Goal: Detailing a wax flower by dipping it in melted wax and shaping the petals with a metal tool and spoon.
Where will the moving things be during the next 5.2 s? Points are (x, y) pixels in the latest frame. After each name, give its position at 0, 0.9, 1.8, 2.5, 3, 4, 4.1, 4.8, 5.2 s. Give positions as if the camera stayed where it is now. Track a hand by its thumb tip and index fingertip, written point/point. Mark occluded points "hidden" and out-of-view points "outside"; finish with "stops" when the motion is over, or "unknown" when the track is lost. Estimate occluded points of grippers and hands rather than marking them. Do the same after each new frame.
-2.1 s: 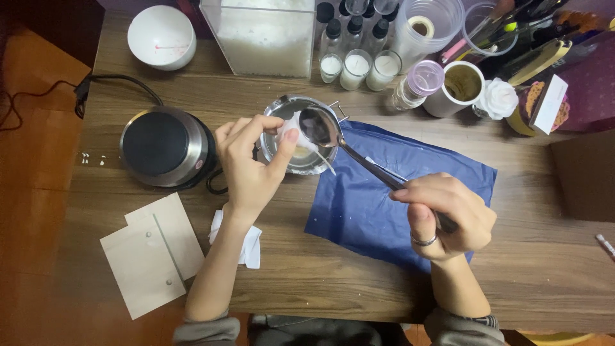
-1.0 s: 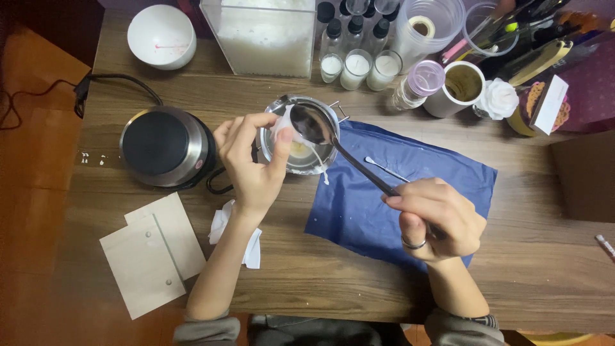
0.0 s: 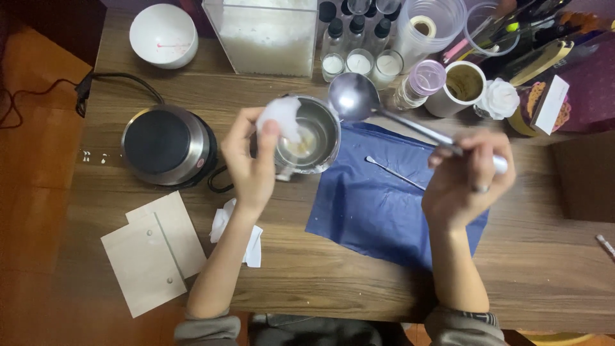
white wax flower with wick: (280, 115) (257, 107) (275, 125) (290, 124) (312, 128) (310, 131) (310, 132) (314, 137) (315, 137)
long metal spoon: (413, 126) (330, 136) (323, 140) stops
left hand: (272, 122)/(275, 121) (245, 113)/(262, 113) (266, 134)/(261, 118) (282, 127)/(275, 114) (307, 138)/(297, 124) (307, 138)/(297, 130) (307, 136)/(298, 131) (306, 140)/(303, 132) (304, 138)/(305, 131)
right hand: (473, 143)/(461, 148) (355, 130)/(350, 128) (316, 150)/(285, 172) (307, 154)/(313, 144) (325, 147)/(332, 139) (323, 147)/(327, 137) (323, 147)/(328, 137) (326, 152)/(326, 132) (327, 152)/(325, 135)

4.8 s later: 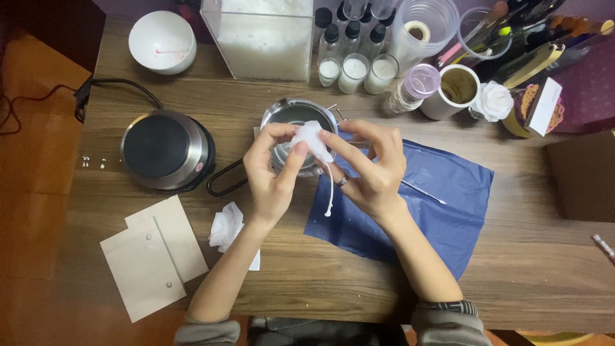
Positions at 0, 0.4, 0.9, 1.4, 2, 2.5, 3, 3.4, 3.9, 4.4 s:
white wax flower with wick: (311, 140) (312, 140) (313, 141) (310, 138) (307, 130) (272, 112) (274, 114) (283, 117) (311, 131) (336, 126)
long metal spoon: (350, 143) (350, 143) (350, 143) hidden hidden (319, 143) (313, 142) (312, 143) (322, 144) (330, 146)
left hand: (303, 143)/(300, 135) (302, 141)/(302, 134) (305, 142)/(306, 136) (303, 141)/(296, 134) (304, 137)/(295, 130) (267, 120)/(263, 115) (270, 119)/(267, 114) (278, 122)/(274, 116) (305, 133)/(299, 125) (287, 137)/(289, 114)
right hand: (323, 155)/(322, 135) (324, 155)/(322, 138) (326, 159)/(322, 147) (317, 154)/(323, 134) (319, 150)/(328, 132) (324, 140)/(324, 135) (316, 143)/(318, 139) (314, 149)/(314, 144) (315, 150)/(322, 130) (338, 133)/(346, 118)

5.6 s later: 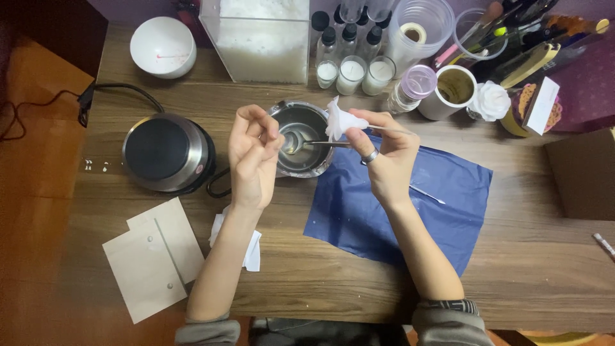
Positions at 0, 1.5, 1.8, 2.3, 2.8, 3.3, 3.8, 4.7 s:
white wax flower with wick: (341, 120) (339, 123) (339, 123) (340, 124) (340, 123) (334, 126) (309, 143) (315, 141)
left hand: (275, 146)/(261, 112) (287, 135)/(249, 94) (280, 133)/(244, 91) (276, 138)/(252, 93) (282, 136)/(263, 97) (302, 133)/(305, 128) (310, 148)/(319, 124) (308, 151)/(312, 120)
right hand: (345, 130)/(354, 113) (343, 131)/(351, 113) (343, 131)/(351, 113) (343, 131)/(351, 113) (343, 131)/(352, 113) (337, 137)/(348, 118) (321, 152)/(321, 143) (324, 157)/(325, 145)

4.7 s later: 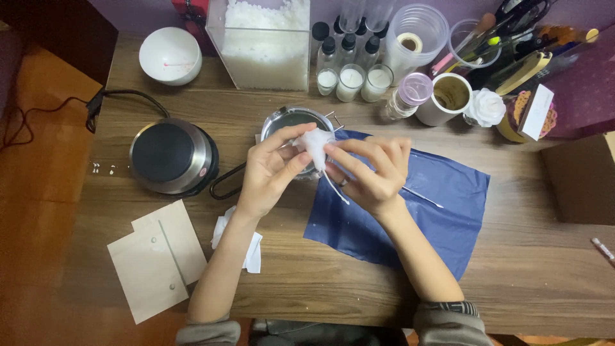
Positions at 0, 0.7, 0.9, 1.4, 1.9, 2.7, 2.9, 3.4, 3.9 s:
white wax flower with wick: (315, 145) (301, 147) (304, 153) (310, 137) (275, 114) (258, 106) (256, 108) (286, 118) (292, 127)
long metal spoon: (327, 149) (327, 149) (327, 149) (327, 149) (327, 149) (332, 133) (352, 125) (386, 125) (374, 139)
left hand: (309, 154)/(313, 125) (300, 159)/(293, 115) (305, 168)/(288, 106) (309, 147)/(318, 132) (281, 132)/(280, 116) (259, 122)/(270, 114) (255, 121)/(264, 109) (287, 132)/(293, 127) (297, 140)/(303, 140)
right hand: (324, 160)/(325, 149) (334, 156)/(322, 164) (319, 173)/(313, 177) (319, 163)/(314, 159) (342, 162)/(353, 132) (351, 127)/(346, 134) (382, 112)/(371, 122) (442, 120)/(423, 129) (417, 142)/(398, 148)

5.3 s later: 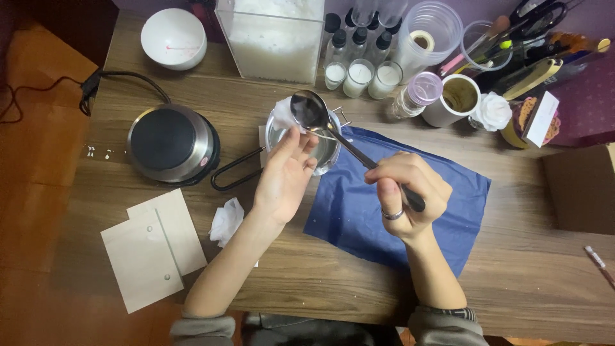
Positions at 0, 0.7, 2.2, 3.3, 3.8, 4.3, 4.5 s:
white wax flower with wick: (283, 114) (278, 111) (285, 117) (277, 116) (296, 132) (317, 150) (327, 151)
long metal spoon: (356, 153) (351, 155) (360, 155) (398, 110) (339, 135) stops
left hand: (295, 127)/(301, 132) (288, 125)/(297, 129) (300, 131)/(303, 132) (299, 131)/(294, 125) (280, 132)/(281, 130) (302, 140)/(301, 145) (303, 145)/(310, 148)
right hand: (383, 176)/(369, 178) (378, 185)/(366, 186) (384, 184)/(372, 183) (442, 119)/(423, 125) (350, 124)/(349, 129) (353, 126)/(365, 108) (353, 181)/(352, 121)

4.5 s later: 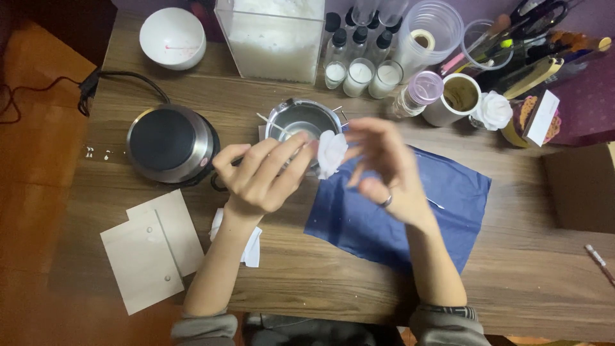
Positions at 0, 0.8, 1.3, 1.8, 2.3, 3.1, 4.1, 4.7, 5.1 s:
white wax flower with wick: (330, 153) (370, 136) (371, 136) (376, 133) (377, 132) (379, 133) stops
left hand: (306, 147)/(312, 149) (281, 150)/(291, 164) (278, 139)/(286, 153) (311, 140)/(304, 144) (303, 140)/(303, 143) (303, 140)/(305, 140) (302, 137)/(307, 133) (299, 134)/(298, 139) (295, 138)/(287, 146)
right hand: (356, 183)/(354, 122) (359, 161)/(377, 119) (360, 161)/(378, 119) (365, 158)/(383, 115) (365, 157)/(384, 115) (368, 158)/(386, 115) stops

